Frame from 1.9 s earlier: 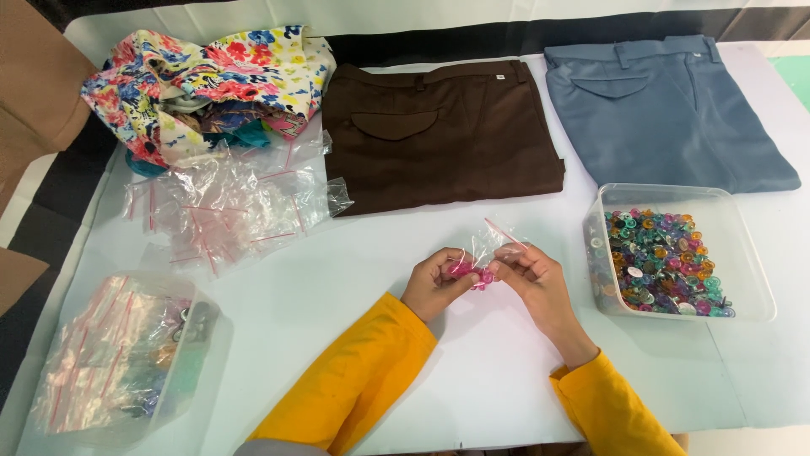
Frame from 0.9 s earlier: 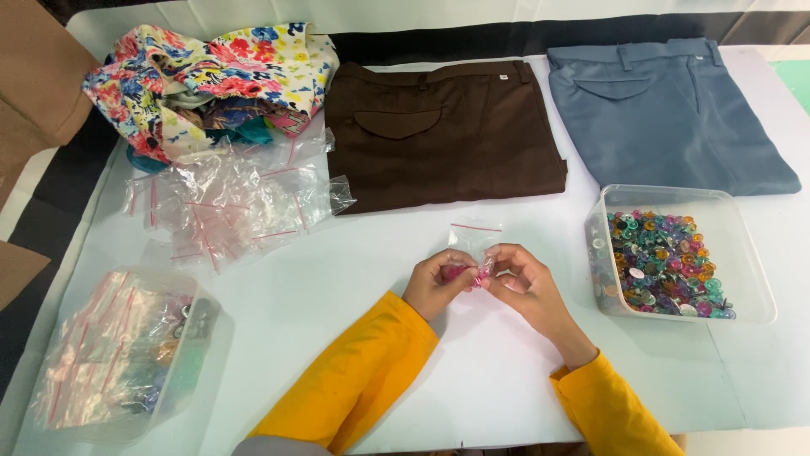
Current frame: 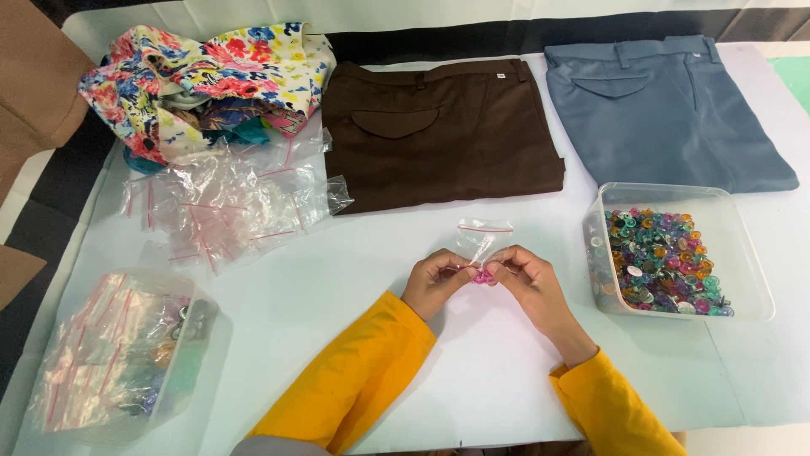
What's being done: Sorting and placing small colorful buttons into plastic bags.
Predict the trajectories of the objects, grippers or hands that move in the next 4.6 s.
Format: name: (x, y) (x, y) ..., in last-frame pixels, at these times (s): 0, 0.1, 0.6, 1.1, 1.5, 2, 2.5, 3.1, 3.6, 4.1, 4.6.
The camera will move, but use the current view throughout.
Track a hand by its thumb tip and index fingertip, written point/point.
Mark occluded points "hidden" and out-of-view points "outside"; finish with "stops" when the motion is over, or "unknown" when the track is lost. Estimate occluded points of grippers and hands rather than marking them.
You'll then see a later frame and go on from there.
small zip bag of pink buttons: (481, 252) (482, 253) (483, 253) (477, 276) (480, 288) (479, 287) (480, 288) (480, 304) (479, 298) (473, 275) (487, 249)
left hand: (476, 272)/(474, 270) (475, 270)/(475, 269) (466, 260)/(473, 261) (466, 262)/(470, 265) (469, 263)/(470, 268) (465, 259)/(463, 268) (468, 262)/(464, 268) (476, 276)/(474, 276) (475, 270)/(472, 272) (456, 249)/(458, 254) (476, 269)/(475, 260)
right hand: (490, 265)/(488, 268) (491, 266)/(490, 270) (501, 257)/(496, 265) (486, 270)/(480, 274) (490, 266)/(480, 265) (497, 260)/(496, 274) (492, 262)/(491, 268) (484, 275)/(482, 277) (490, 266)/(483, 271) (483, 272)/(476, 272) (503, 258)/(496, 250)

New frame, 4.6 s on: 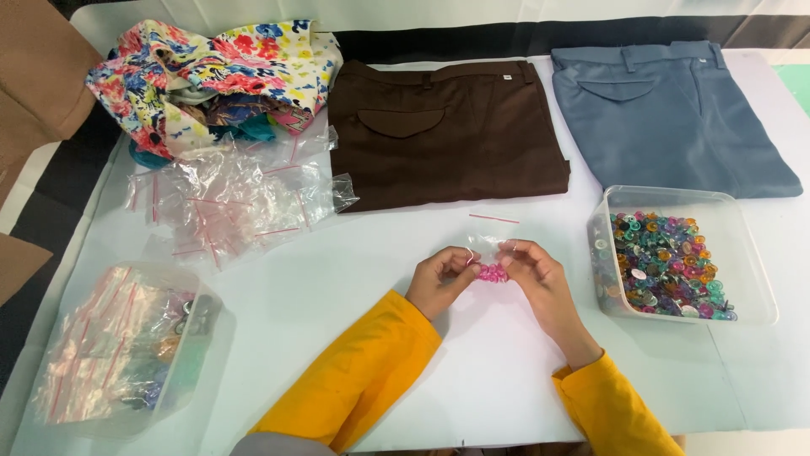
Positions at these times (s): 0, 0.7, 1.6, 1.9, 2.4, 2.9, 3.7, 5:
small zip bag of pink buttons: (490, 250) (482, 255) (486, 258) (482, 253) (487, 254) (490, 256) (502, 250) (209, 349)
left hand: (478, 270)/(478, 260) (486, 288)/(483, 270) (489, 289)/(482, 274) (485, 285)/(476, 272) (486, 286)/(479, 271) (489, 285)/(487, 269) (479, 266)/(483, 260) (182, 385)/(173, 377)
right hand: (506, 259)/(499, 251) (497, 268)/(492, 263) (502, 277)/(504, 257) (495, 273)/(502, 247) (503, 275)/(508, 250) (496, 266)/(490, 255) (497, 261)/(494, 253) (178, 351)/(163, 358)

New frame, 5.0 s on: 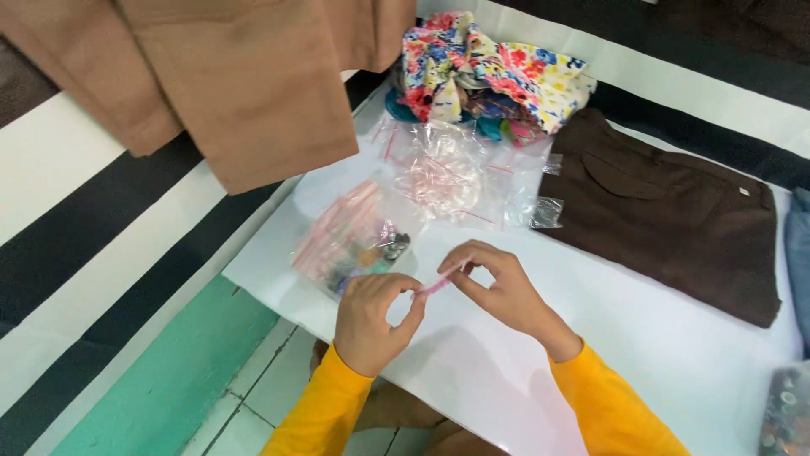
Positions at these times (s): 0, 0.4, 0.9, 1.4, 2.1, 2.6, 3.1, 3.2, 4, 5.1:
small zip bag of pink buttons: (439, 282) (366, 259) (364, 266) (366, 266) (369, 266) (369, 266) hidden hidden hidden hidden
left hand: (424, 298)/(420, 289) (357, 277)/(348, 274) (338, 262)/(333, 245) (386, 269)/(387, 247) (461, 317)/(458, 289) (602, 378)/(613, 346) outside outside outside outside
right hand: (448, 274)/(441, 273) (377, 247)/(369, 246) (374, 250)/(366, 234) (418, 232)/(417, 216) (461, 307)/(459, 281) (628, 368)/(630, 346) outside outside outside outside

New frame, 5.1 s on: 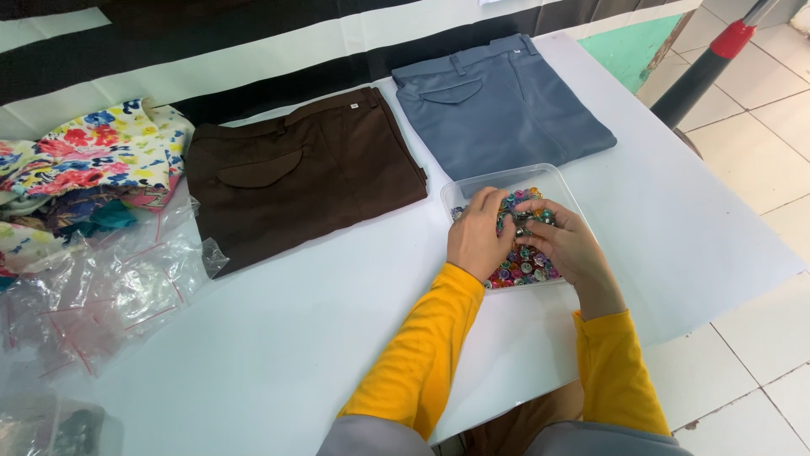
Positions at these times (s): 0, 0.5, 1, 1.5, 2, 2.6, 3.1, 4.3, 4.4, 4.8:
left hand: (508, 219)/(506, 194) (520, 230)/(524, 222) (518, 223)/(518, 208) (513, 230)/(513, 213) (506, 245)/(497, 223) (496, 229)/(498, 225) (504, 229)/(507, 210) (496, 229)/(495, 223) (494, 224)/(493, 219) (503, 215)/(496, 204)
right hand: (528, 224)/(516, 206) (530, 220)/(519, 201) (551, 212)/(519, 192) (537, 217)/(531, 201) (507, 248)/(498, 208) (517, 224)/(508, 203) (519, 216)/(517, 202) (502, 239)/(505, 212) (509, 228)/(510, 208) (530, 216)/(519, 204)

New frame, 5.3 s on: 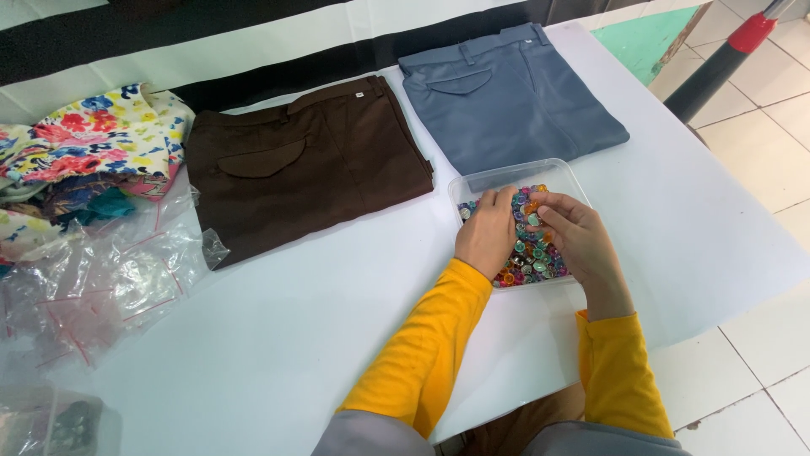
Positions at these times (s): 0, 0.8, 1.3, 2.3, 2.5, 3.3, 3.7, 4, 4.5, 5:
light purple button: hidden hidden hidden (531, 208) (530, 210) (499, 192) (425, 191) (403, 248) (374, 259) (369, 257)
left hand: (508, 212)/(512, 189) (545, 240)/(499, 211) (516, 247)/(501, 218) (526, 219)/(529, 203) (523, 215)/(530, 202) (507, 196)/(508, 184) (434, 194)/(431, 184) (410, 252)/(410, 242) (378, 265)/(377, 254) (372, 264)/(370, 252)
right hand: (541, 208)/(531, 195) (543, 210)/(537, 196) (520, 228)/(503, 210) (533, 212)/(518, 202) (531, 219)/(515, 207) (539, 219)/(524, 199) (516, 247)/(507, 226) (523, 213)/(508, 198) (392, 269)/(377, 259) (393, 251)/(384, 247)

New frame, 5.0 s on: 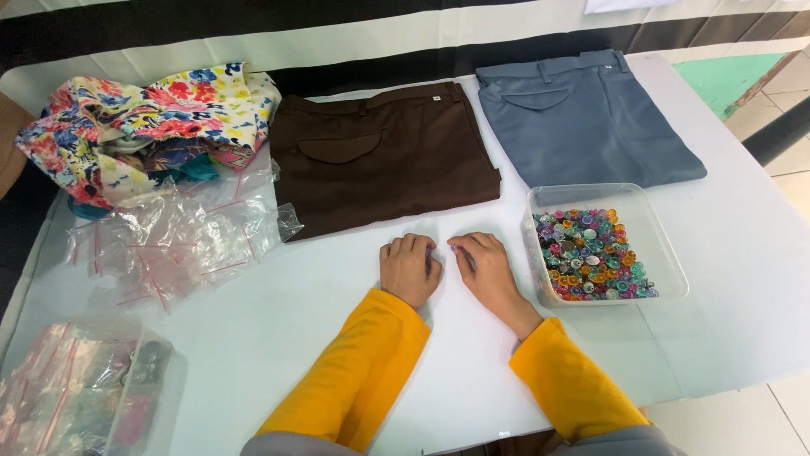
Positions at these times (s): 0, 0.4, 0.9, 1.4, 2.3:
left hand: (431, 260)/(431, 248) (429, 259)/(431, 244) (428, 256)/(428, 242) (436, 256)/(427, 240) (557, 266)/(570, 219)
right hand: (458, 249)/(449, 244) (457, 250)/(449, 242) (457, 250)/(450, 241) (455, 254)/(452, 238) (575, 264)/(572, 220)

